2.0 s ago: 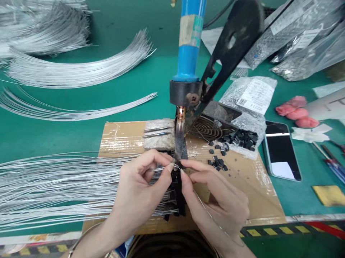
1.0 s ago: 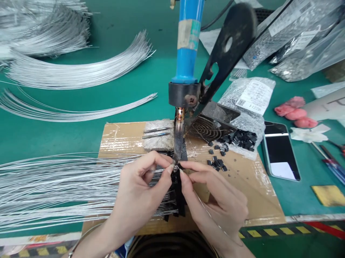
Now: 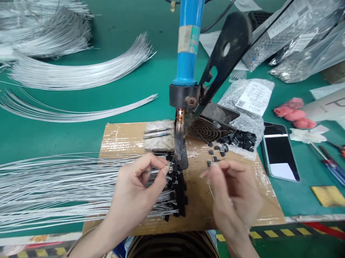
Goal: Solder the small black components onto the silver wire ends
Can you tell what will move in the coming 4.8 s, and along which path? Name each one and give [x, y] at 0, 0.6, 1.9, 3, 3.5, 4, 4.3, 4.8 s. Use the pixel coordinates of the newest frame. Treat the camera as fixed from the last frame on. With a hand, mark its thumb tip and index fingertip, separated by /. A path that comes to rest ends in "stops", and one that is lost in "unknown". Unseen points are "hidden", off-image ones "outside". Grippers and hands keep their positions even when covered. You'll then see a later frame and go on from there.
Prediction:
thin solder wire: [217, 199] [254, 176] [248, 178] [202, 200] [203, 203] [208, 187] [204, 199] [205, 197]
silver wire pair: hidden hidden [105, 145] [130, 189] [152, 192] [150, 187] stops
left hand: [166, 168]/[167, 176] [139, 155]/[142, 156] [113, 140]/[108, 146] [148, 184]/[142, 199] [168, 188]/[168, 202] [167, 181]/[164, 193] stops
right hand: [211, 167]/[212, 169] [270, 168]/[236, 163] [253, 165]/[232, 168] [168, 192]/[173, 203] [175, 191]/[176, 206] [203, 177]/[184, 182] [180, 186]/[171, 184] [178, 187]/[173, 189]

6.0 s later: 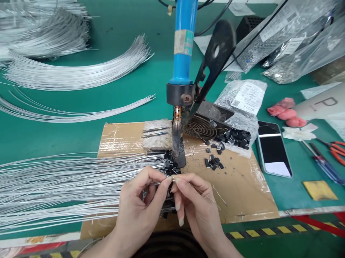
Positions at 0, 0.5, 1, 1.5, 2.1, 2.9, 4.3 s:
thin solder wire: [211, 188] [211, 187] [211, 187] [204, 193] [204, 188] [206, 189] [237, 188]
left hand: [167, 179]/[169, 189] [167, 179]/[168, 186] [166, 178]/[167, 185] [165, 178]/[166, 186] [166, 180]/[167, 187] [164, 176]/[165, 181] [164, 174]/[165, 180]
right hand: [178, 180]/[173, 185] [179, 178]/[173, 186] [180, 177]/[172, 181] [177, 179]/[172, 181] [178, 179]/[174, 186] [186, 175]/[182, 174] [209, 167]/[212, 165]

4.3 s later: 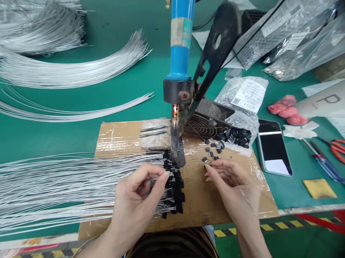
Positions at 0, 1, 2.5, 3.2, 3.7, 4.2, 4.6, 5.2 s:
thin solder wire: [237, 188] [209, 191] [206, 199] [206, 193] [209, 193] [209, 193] [208, 194] [208, 196]
silver wire pair: [151, 178] [153, 178] [153, 172] [154, 167] stops
small black component: [207, 163] [173, 172] [171, 163] [173, 159] stops
left hand: [163, 174]/[164, 180] [167, 176]/[169, 184] [167, 168]/[168, 176] [168, 161]/[169, 168] stops
right hand: [208, 166]/[212, 164] [177, 171]/[174, 171] [190, 177]/[193, 189] [186, 172]/[192, 186] [187, 172]/[193, 184] [187, 173]/[193, 185] stops

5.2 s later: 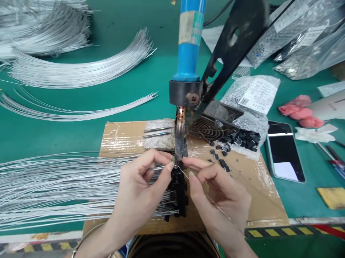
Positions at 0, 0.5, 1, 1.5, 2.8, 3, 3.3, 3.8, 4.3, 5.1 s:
right hand: [190, 177]/[196, 191] [190, 176]/[195, 191] [189, 177]/[194, 190] [189, 176]/[193, 190] [187, 179]/[190, 189] [187, 179]/[190, 189] [186, 178]/[190, 188] [187, 178]/[190, 187] [187, 177]/[189, 187] [190, 178]/[192, 189]

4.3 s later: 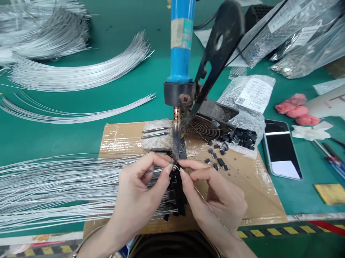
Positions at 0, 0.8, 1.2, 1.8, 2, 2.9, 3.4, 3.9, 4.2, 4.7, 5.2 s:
thin solder wire: [207, 205] [209, 206] [248, 195] [261, 196] [262, 194] [260, 194] [258, 191] [268, 197] [245, 197] [200, 204] [199, 205]
silver wire pair: [155, 171] [153, 172] [142, 172] hidden hidden hidden hidden hidden hidden hidden hidden
small black component: [175, 165] [172, 166] [168, 169] hidden hidden hidden hidden hidden hidden hidden hidden
silver wire pair: hidden hidden hidden hidden [119, 103] [129, 105] [116, 95] [112, 154] [126, 185] [136, 190] [144, 193]
left hand: [170, 167]/[172, 173] [165, 167]/[167, 175] [150, 173]/[159, 173] [128, 105]/[126, 107] [120, 99]/[120, 102] [138, 102]/[135, 103] [125, 93]/[123, 96] [119, 135]/[115, 136] [148, 183]/[141, 195] [154, 189]/[152, 200] [162, 193]/[162, 200]
right hand: [185, 176]/[187, 185] [188, 177]/[190, 188] [225, 167]/[228, 175] [240, 165]/[243, 172] [240, 164]/[243, 172] [234, 163]/[238, 170] [234, 163]/[237, 169] [248, 164]/[251, 167] [225, 181]/[220, 189] [172, 192]/[176, 202] [174, 194]/[177, 208]

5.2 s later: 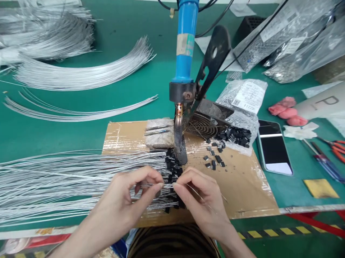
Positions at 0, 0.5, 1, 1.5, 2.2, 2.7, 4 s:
thin solder wire: [198, 195] [214, 175] [202, 189] stops
silver wire pair: [147, 185] [150, 180] [152, 181] [152, 181] [154, 183] [155, 182] [154, 179]
left hand: [164, 185]/[164, 191] [169, 177]/[166, 188] [168, 177]/[166, 189] [167, 178]/[167, 187] [168, 180]/[167, 192] [168, 177]/[169, 187] [167, 175]/[168, 182]
right hand: [175, 185]/[178, 199] [205, 164]/[195, 175] [179, 176]/[169, 177] [176, 180]/[171, 179] [177, 180]/[175, 187] [179, 175]/[173, 180] [177, 176]/[172, 177]

